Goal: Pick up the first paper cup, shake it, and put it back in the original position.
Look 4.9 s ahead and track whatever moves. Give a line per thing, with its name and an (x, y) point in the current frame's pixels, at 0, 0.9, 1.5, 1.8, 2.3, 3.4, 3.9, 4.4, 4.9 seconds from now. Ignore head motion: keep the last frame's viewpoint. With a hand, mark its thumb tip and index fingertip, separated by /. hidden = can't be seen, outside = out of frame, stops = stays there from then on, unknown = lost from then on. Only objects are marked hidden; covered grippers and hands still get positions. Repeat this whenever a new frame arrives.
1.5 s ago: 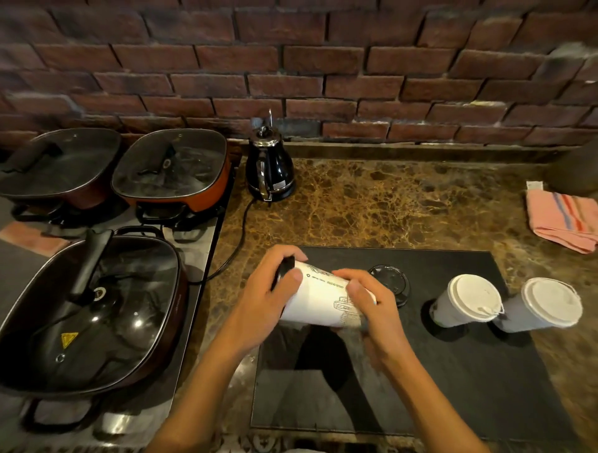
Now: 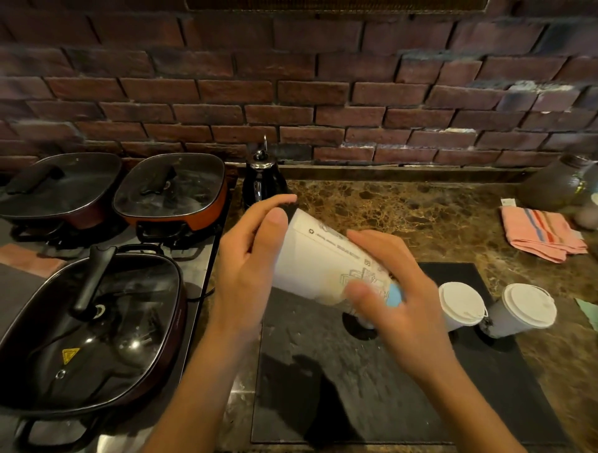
printed paper cup with black lid: (329, 265) (334, 273) (331, 274) (330, 266) (332, 261) (324, 265) (314, 262) (307, 260) (304, 260)
left hand: (274, 211)/(298, 198) (295, 213)/(315, 201) (295, 207)/(316, 196) (292, 201)/(314, 190) (301, 196)/(322, 183) (292, 203)/(297, 212) (294, 229)/(288, 201) (300, 240)/(278, 203) (300, 246)/(276, 199)
right hand: (347, 277)/(345, 235) (357, 289)/(338, 251) (346, 295)/(327, 265) (325, 319)/(337, 230) (325, 315)/(351, 223) (335, 285)/(312, 259) (323, 296)/(320, 252) (309, 305)/(331, 253) (319, 294)/(320, 260)

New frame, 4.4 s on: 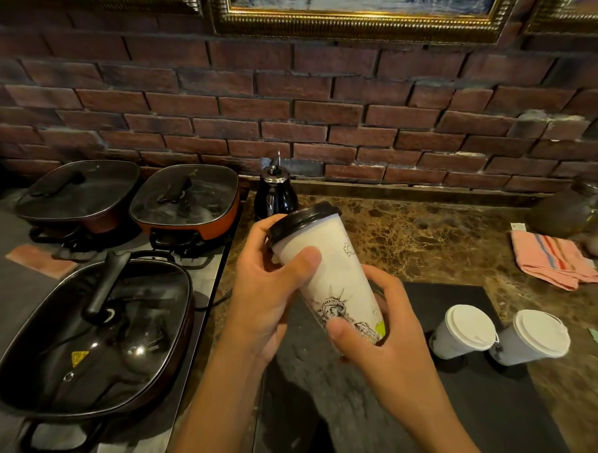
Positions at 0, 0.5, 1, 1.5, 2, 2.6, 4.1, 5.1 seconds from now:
printed paper cup with black lid: (327, 275) (326, 274) (325, 275) (338, 278) (347, 289) (349, 289) (309, 303) (305, 323)
left hand: (321, 255)/(298, 218) (323, 261)/(299, 214) (324, 269)/(297, 214) (340, 284)/(295, 211) (341, 286)/(315, 222) (350, 289)/(321, 228) (319, 318)/(298, 280) (296, 320)/(289, 305)
right hand: (328, 319)/(348, 269) (340, 308)/(338, 276) (350, 307)/(340, 282) (387, 311)/(336, 300) (409, 307)/(326, 323) (409, 305)/(329, 313) (321, 298)/(315, 287) (317, 325)/(313, 311)

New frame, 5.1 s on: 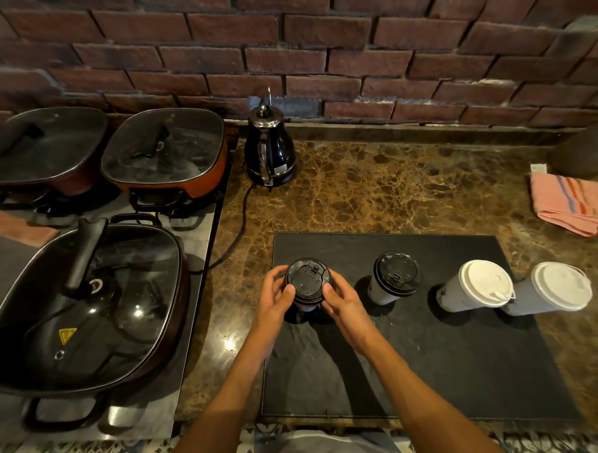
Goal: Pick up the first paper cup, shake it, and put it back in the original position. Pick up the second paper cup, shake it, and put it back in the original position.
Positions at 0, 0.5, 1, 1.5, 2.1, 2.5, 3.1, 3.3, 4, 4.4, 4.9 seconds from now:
printed paper cup with black lid: (307, 285) (338, 300) stops
printed paper cup with black lid: (392, 278) (392, 278) (392, 278) (387, 275) (462, 283) (571, 304) outside outside outside outside outside
left hand: (298, 286)/(290, 269) (322, 261)/(316, 235) (422, 289)/(411, 253) (405, 287)/(403, 256) (432, 233)/(456, 229) (544, 237)/(544, 228) (582, 226)/outside outside unknown
right hand: (321, 288)/(316, 273) (392, 281)/(393, 258) (403, 311)/(411, 281) (379, 295)/(381, 275) (479, 320)/(474, 249) outside/(559, 264) outside outside outside outside outside

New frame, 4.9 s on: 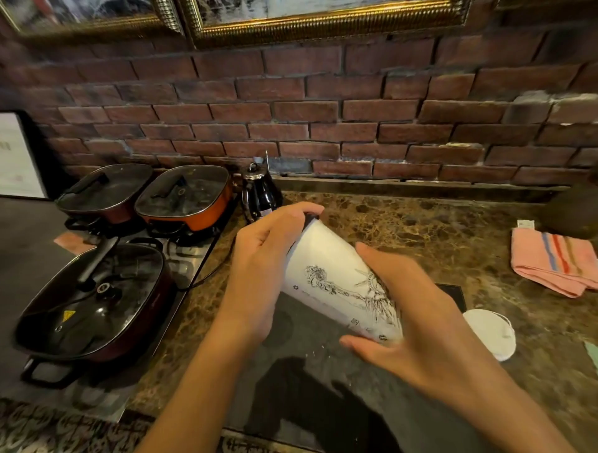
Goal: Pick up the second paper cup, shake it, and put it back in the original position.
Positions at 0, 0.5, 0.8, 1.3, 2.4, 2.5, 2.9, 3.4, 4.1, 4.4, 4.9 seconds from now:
printed paper cup with black lid: (338, 280) (354, 282) (364, 286) (356, 280) (336, 273) (341, 271) (347, 272) (351, 273) (348, 263) stops
left hand: (298, 211)/(324, 208) (310, 208)/(338, 207) (316, 208)/(347, 207) (321, 206)/(350, 204) (342, 269)/(313, 217) (344, 269)/(314, 219) (346, 271)/(320, 212) (346, 272)/(321, 216) (358, 263)/(318, 212) (357, 264)/(320, 210) (355, 270)/(317, 213)
right hand: (339, 350)/(353, 241) (359, 341)/(368, 248) (382, 336)/(361, 265) (353, 333)/(361, 253) (367, 283)/(349, 273) (341, 318)/(369, 258) (398, 278)/(335, 284) (398, 289)/(338, 297) (389, 277)/(353, 272) (389, 285)/(363, 267) (363, 309)/(368, 262)

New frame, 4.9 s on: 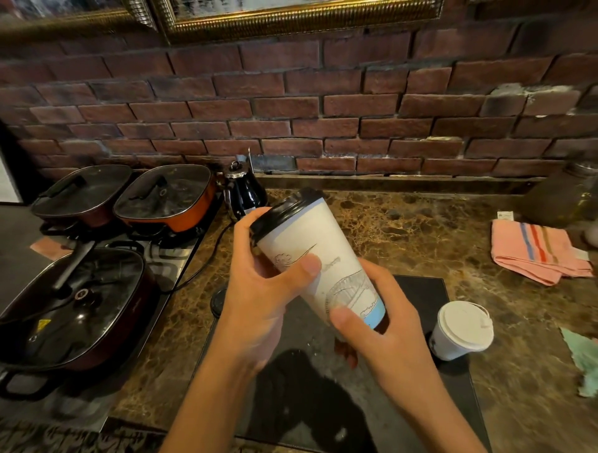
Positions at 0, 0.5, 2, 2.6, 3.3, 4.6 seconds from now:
printed paper cup with black lid: (318, 262) (321, 267) (320, 284) (337, 278) (324, 285) (280, 311)
left hand: (323, 269)/(284, 211) (326, 277)/(290, 216) (323, 279)/(290, 228) (336, 278)/(297, 227) (332, 299)/(284, 243) (284, 332)/(277, 309)
right hand: (330, 308)/(338, 260) (340, 308)/(338, 268) (362, 300)/(334, 293) (357, 311)/(348, 281) (366, 295)/(344, 293) (302, 319)/(294, 307)

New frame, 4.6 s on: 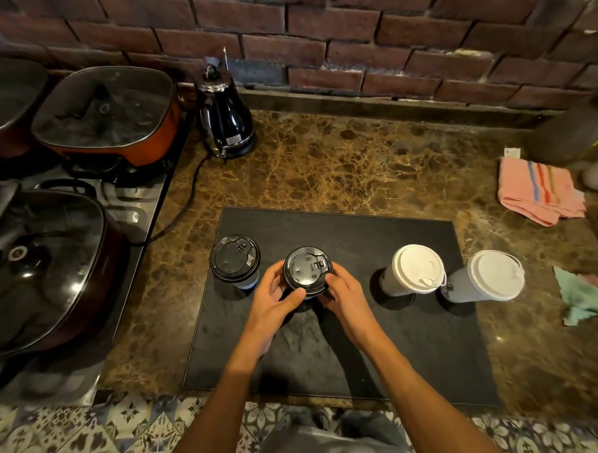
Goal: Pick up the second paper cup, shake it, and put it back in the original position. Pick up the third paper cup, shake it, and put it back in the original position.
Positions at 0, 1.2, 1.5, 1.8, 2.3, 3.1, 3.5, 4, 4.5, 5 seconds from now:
printed paper cup with black lid: (307, 274) (339, 278) stops
printed paper cup with white lid: (412, 271) (412, 271) (412, 271) (412, 271) (414, 267) (507, 261) (541, 263) (564, 277) outside (567, 269)
left hand: (308, 293)/(291, 265) (301, 297)/(294, 301) (384, 307)/(363, 286) (421, 288)/(407, 238) (427, 293)/(426, 249) (453, 155)/(472, 181) (531, 163)/(539, 150) (587, 187)/(582, 153) (567, 199)/(561, 161) (562, 236)/(565, 182)
right hand: (324, 276)/(313, 262) (336, 274)/(341, 254) (405, 284)/(421, 248) (443, 313)/(465, 283) (390, 283)/(408, 260) (587, 260)/(520, 228) outside/(564, 234) outside outside (594, 253)/(556, 240)

